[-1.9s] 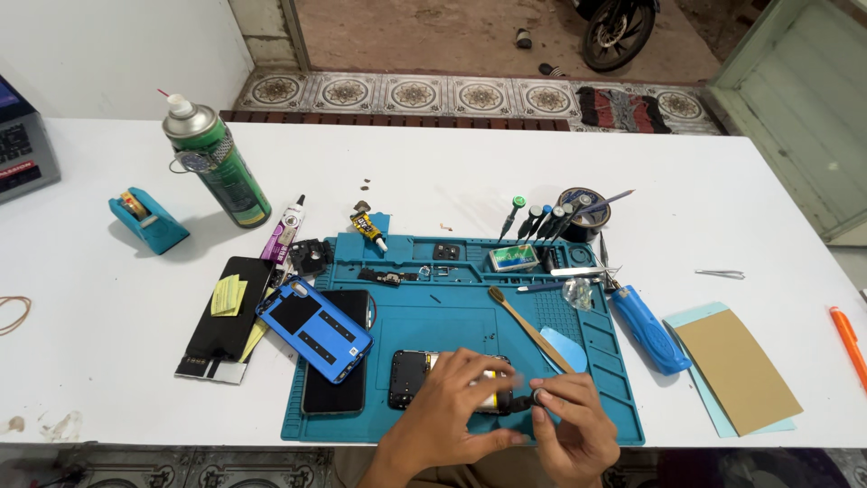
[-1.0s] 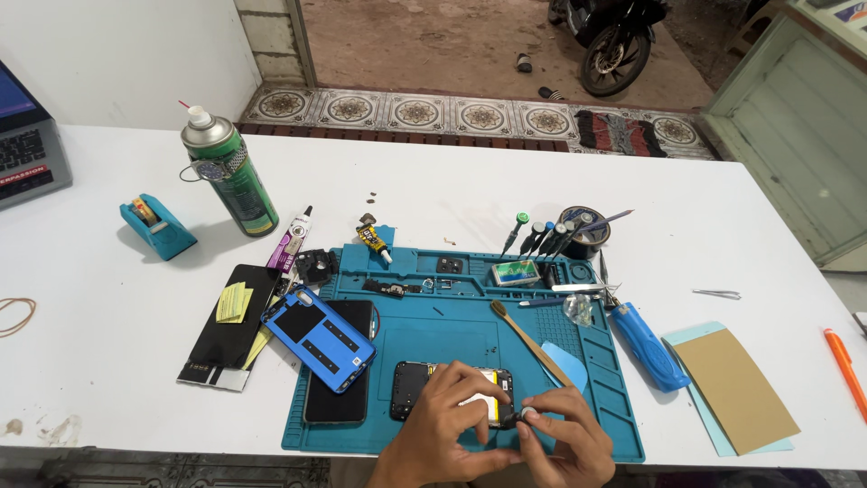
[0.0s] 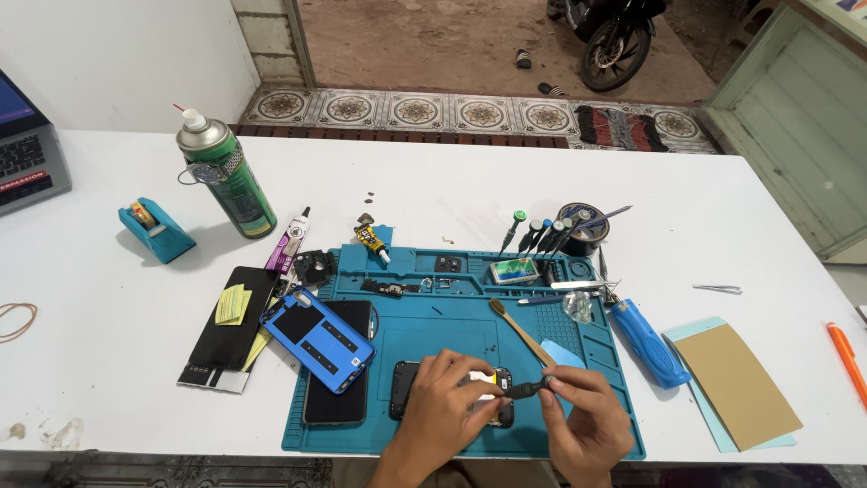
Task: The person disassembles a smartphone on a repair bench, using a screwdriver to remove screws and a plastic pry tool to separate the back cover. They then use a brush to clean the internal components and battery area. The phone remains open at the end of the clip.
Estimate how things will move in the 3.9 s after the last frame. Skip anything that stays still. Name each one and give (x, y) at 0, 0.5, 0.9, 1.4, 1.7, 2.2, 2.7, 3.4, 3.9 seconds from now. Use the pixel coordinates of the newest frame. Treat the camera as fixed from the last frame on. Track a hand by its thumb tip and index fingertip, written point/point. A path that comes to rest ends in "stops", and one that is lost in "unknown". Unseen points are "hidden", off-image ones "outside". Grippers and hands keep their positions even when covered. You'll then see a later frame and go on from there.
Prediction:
open smartphone with exposed battery: (451, 393) (454, 393) (454, 393) (454, 393) (455, 395) (466, 404) (444, 378) (458, 408) (458, 399)
dark precision screwdriver with silver cap: (523, 390) (548, 386) (554, 387) (561, 381) (561, 382) (563, 382) hidden hidden hidden
left hand: (501, 407)/(497, 396) (503, 393)/(483, 383) (494, 349)/(488, 342) (485, 387)/(466, 335) (476, 443)/(456, 360) (482, 431)/(467, 382) (453, 375)/(447, 364) (458, 450)/(421, 364) outside/(531, 466)
right hand: (544, 389)/(556, 378) (581, 373)/(589, 367) (572, 374)/(587, 370) (578, 367)/(598, 364) (575, 368)/(597, 362) (578, 371)/(579, 356) (494, 447)/(513, 372) (499, 452)/(505, 389) (492, 443)/(502, 384)

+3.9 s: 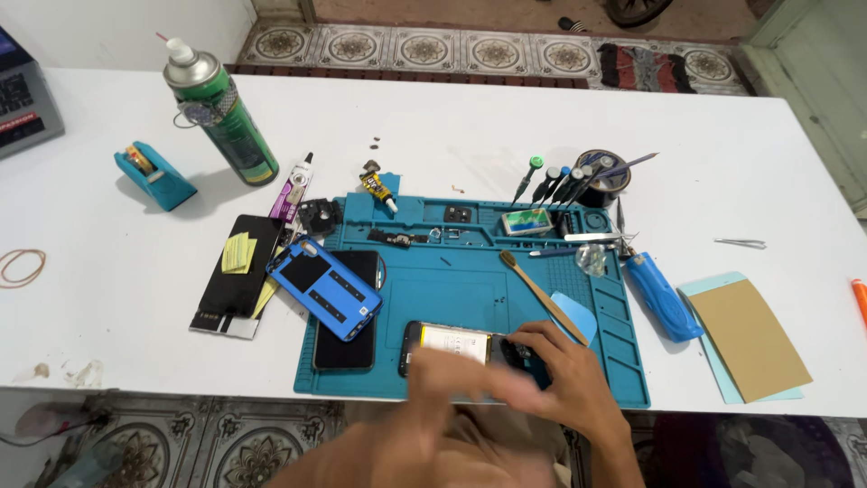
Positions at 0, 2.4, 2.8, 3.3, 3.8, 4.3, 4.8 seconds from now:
open smartphone with exposed battery: (465, 354) (416, 333) (457, 350) (463, 353) (470, 339) (470, 337) (459, 343)
dark precision screwdriver with silver cap: hidden hidden (572, 335) (560, 325) (544, 336) (539, 339) (527, 354)
left hand: outside/(541, 429) outside/(518, 390) (451, 349)/(446, 306) (498, 393)/(485, 328) (489, 379)/(466, 308) (438, 306)/(451, 300) (497, 336)/(483, 318)
right hand: (498, 394)/(511, 337) (536, 352)/(544, 324) (580, 329)/(587, 313) (555, 336)/(584, 302) (538, 347)/(567, 321) (529, 349)/(559, 323) (519, 362)/(546, 341)

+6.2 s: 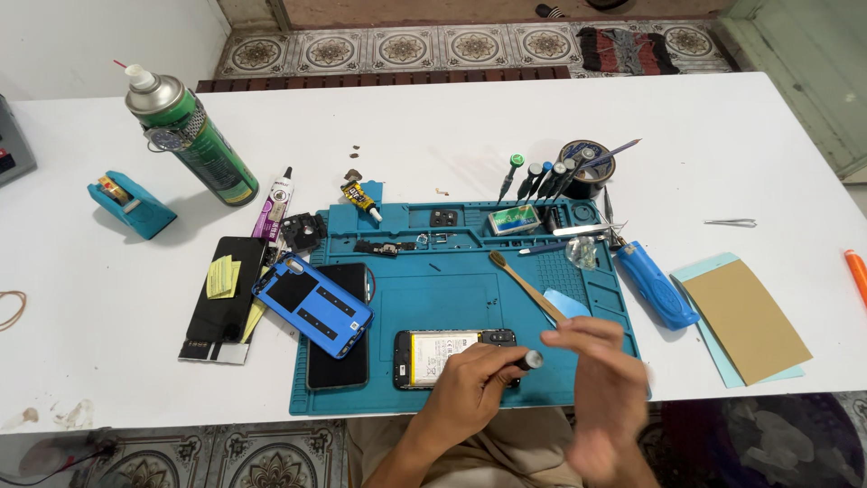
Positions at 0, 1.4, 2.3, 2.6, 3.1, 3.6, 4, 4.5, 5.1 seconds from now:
dark precision screwdriver with silver cap: (520, 363) (518, 363) (509, 369) (507, 364) (525, 359) (518, 368) (525, 363) (540, 331) (530, 311)
left hand: (517, 368)/(526, 349) (525, 370)/(523, 346) (519, 379)/(509, 365) (521, 374)/(495, 372) (514, 391)/(500, 394) (494, 383)/(498, 352) (492, 379)/(476, 390) (468, 346)/(466, 370) (528, 360)/(511, 316)
right hand: (556, 425)/(578, 347) (519, 366)/(523, 342) (507, 371)/(515, 349) (507, 368)/(513, 347) (526, 355)/(529, 336) (517, 374)/(526, 350) (524, 365)/(535, 342) (554, 333)/(562, 313) (542, 313)/(550, 300)

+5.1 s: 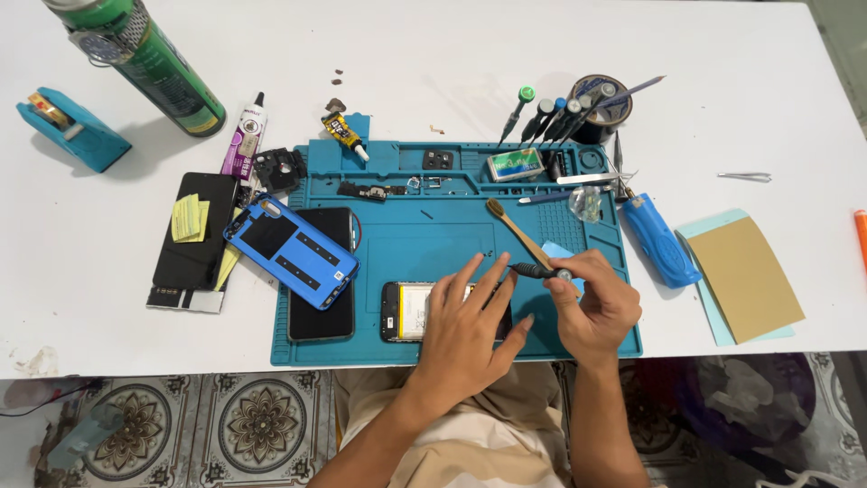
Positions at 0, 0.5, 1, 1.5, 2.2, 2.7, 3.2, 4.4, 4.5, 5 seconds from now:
open smartphone with exposed battery: (446, 312) (446, 314) (443, 318) (448, 290) (402, 300) (410, 300) (413, 308) stops
dark precision screwdriver with silver cap: (532, 271) (557, 282) (566, 275) (577, 279) (602, 269) (574, 279) (560, 282) (578, 284) (578, 292) (585, 290)
left hand: (527, 324)/(510, 275) (534, 323)/(502, 266) (495, 351)/(457, 274) (482, 313)/(434, 281) (396, 290)/(405, 262) (408, 287)/(415, 261) (361, 303)/(416, 265) (374, 299)/(427, 272) stops
right hand: (546, 274)/(556, 259) (573, 279)/(581, 266) (547, 268)/(561, 258) (585, 274)/(594, 271) (608, 277)/(597, 263) (571, 283)/(573, 269) (553, 288)/(571, 277) (569, 281)/(558, 287) (590, 282)/(567, 294) (597, 286)/(572, 297)

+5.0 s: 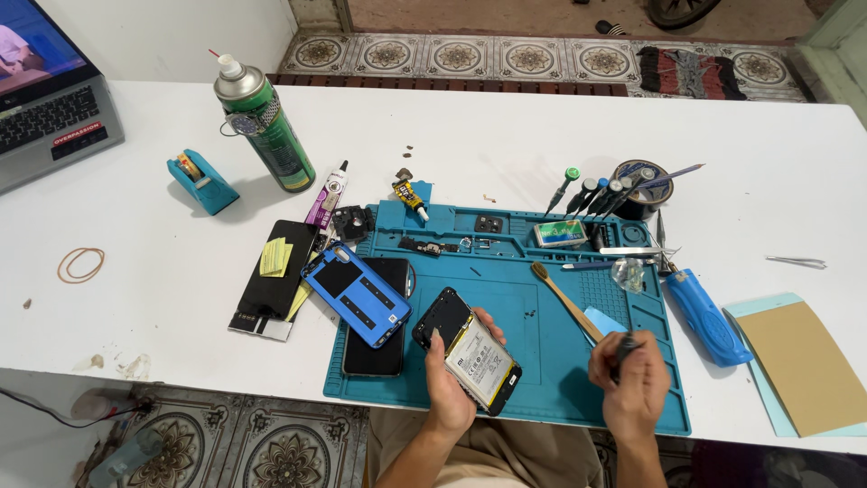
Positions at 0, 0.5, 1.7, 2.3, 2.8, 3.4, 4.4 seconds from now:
dark precision screwdriver with silver cap: (625, 350) (643, 375) (648, 357) (556, 350) (516, 326) (511, 330) (498, 307)
left hand: (430, 333)/(480, 318) (445, 333)/(482, 318) (448, 334)/(485, 319) (424, 319)/(470, 287) (427, 315)/(479, 287) (433, 319)/(479, 284) (426, 321)/(451, 280)
right hand: (636, 347)/(612, 356) (620, 348)/(603, 374) (668, 358)/(635, 368) (561, 356)/(563, 339) (521, 339)/(524, 313) (506, 341)/(505, 320) (501, 329)/(510, 294)

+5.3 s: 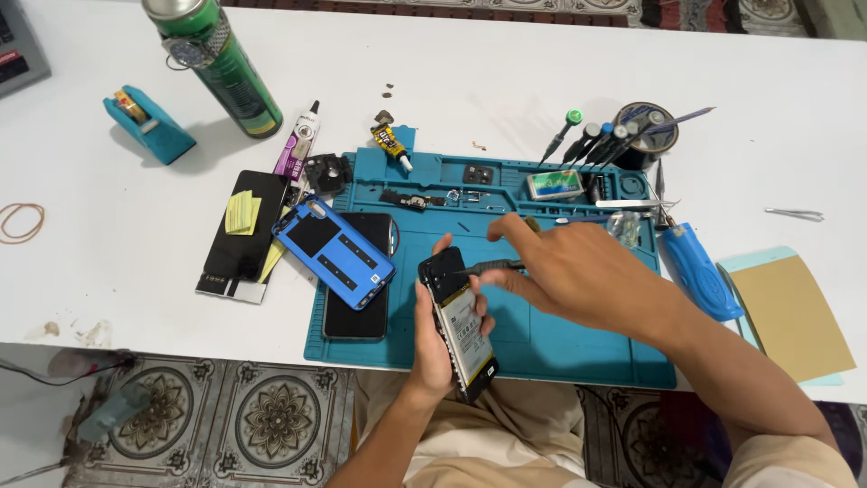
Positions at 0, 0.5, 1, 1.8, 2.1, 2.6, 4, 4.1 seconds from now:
open smartphone with exposed battery: (458, 323) (451, 327) (455, 322) (467, 319) (467, 318) (460, 318) (443, 279) (451, 245)
dark precision screwdriver with silver cap: (496, 268) (480, 277) (503, 264) (521, 275) (529, 274) (503, 282) (510, 243) (536, 220)
left hand: (412, 281)/(443, 240) (404, 279)/(437, 239) (409, 279)/(451, 245) (422, 282)/(479, 254) (422, 281)/(477, 254) (412, 277)/(476, 250) (374, 254)/(452, 205) (385, 215)/(481, 175)
right hand: (493, 290)/(496, 236) (490, 302)/(480, 247) (511, 284)/(506, 254) (544, 277)/(554, 275) (536, 284)/(556, 275) (508, 297)/(516, 273) (516, 258)/(544, 253) (546, 242)/(568, 235)

